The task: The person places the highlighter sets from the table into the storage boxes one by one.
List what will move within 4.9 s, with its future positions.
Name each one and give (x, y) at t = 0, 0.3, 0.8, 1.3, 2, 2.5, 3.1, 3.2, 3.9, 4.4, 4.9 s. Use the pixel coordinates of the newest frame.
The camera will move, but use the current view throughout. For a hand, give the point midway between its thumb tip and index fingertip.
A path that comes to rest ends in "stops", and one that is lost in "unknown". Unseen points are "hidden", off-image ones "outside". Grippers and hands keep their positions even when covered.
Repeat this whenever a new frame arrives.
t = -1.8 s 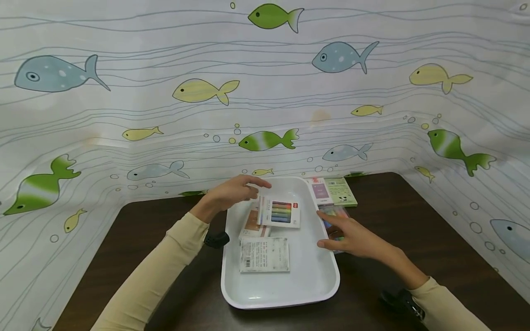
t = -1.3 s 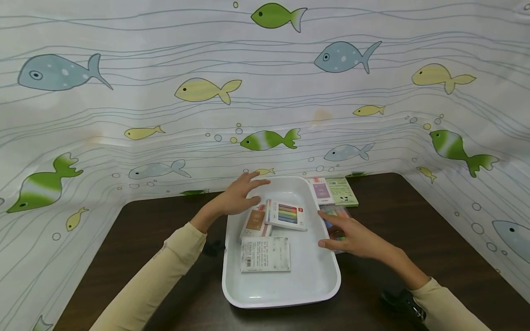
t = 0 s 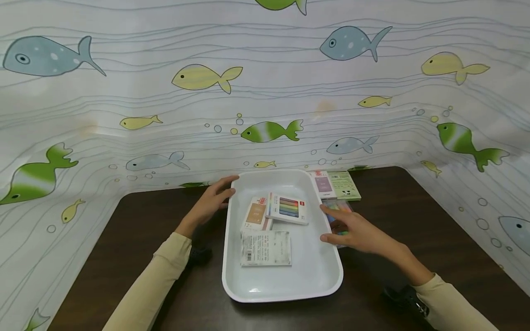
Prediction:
right hand: (319, 224) (319, 224) (318, 224) (319, 225) (321, 223) (333, 209) (342, 194) (343, 192) (345, 185) stops

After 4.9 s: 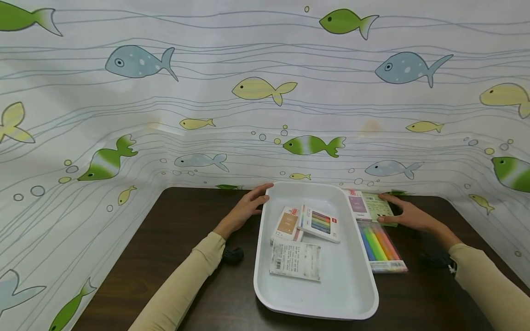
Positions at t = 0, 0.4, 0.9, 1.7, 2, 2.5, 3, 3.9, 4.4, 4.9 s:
green panda box: (379, 209) (379, 208) (381, 207) (388, 200) (377, 198) (353, 197) (330, 204) (292, 222) (286, 227) (286, 227)
right hand: (380, 208) (381, 206) (387, 201) (395, 194) (384, 190) (359, 189) (333, 195) (300, 205) (319, 195) (340, 193)

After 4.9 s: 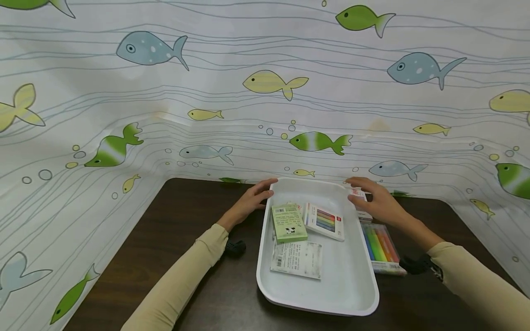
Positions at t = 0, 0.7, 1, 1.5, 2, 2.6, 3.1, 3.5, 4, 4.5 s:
white and purple box: (361, 201) (361, 201) (361, 201) (359, 201) (360, 200) (362, 200) (362, 197) (363, 197) (371, 199) (379, 195)
right hand: (345, 191) (359, 195) (361, 197) (360, 199) (358, 201) (358, 200) (362, 195) (369, 192) (377, 191) (386, 189)

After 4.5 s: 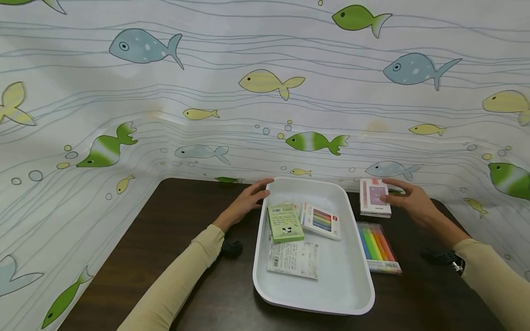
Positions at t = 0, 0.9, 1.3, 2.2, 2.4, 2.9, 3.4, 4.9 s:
white and purple box: (375, 197) (368, 193) (365, 193) (352, 197) (350, 200) (345, 206) (337, 213) (335, 259)
right hand: (382, 189) (374, 185) (370, 185) (357, 188) (355, 190) (351, 196) (343, 203) (361, 205)

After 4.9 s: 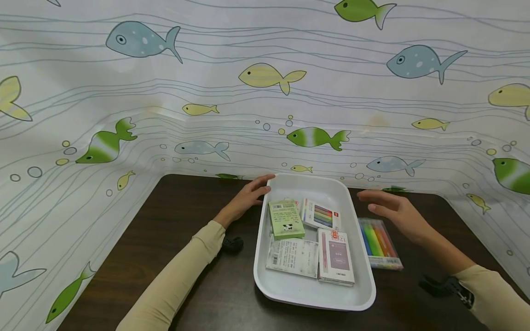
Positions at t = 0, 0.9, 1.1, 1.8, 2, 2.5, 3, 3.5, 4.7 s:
right hand: (363, 202) (377, 218) (381, 222) (381, 233) (379, 236) (378, 239) (381, 238) (384, 235) (393, 229)

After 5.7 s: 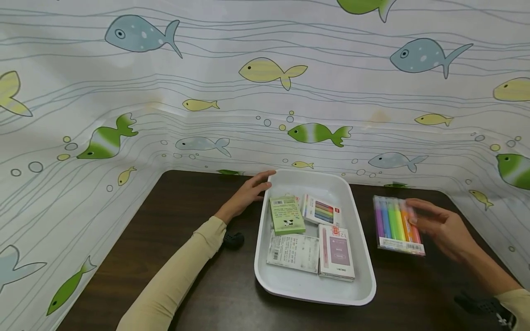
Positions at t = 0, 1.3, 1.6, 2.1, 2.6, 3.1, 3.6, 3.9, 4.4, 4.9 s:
clear pack of rainbow highlighters: (398, 224) (375, 210) (367, 208) (348, 203) (334, 203) (330, 205) (322, 210) (320, 215) (323, 221) (323, 221)
right hand: (408, 211) (385, 196) (376, 193) (356, 188) (343, 190) (339, 191) (333, 197) (331, 202) (363, 182) (369, 190)

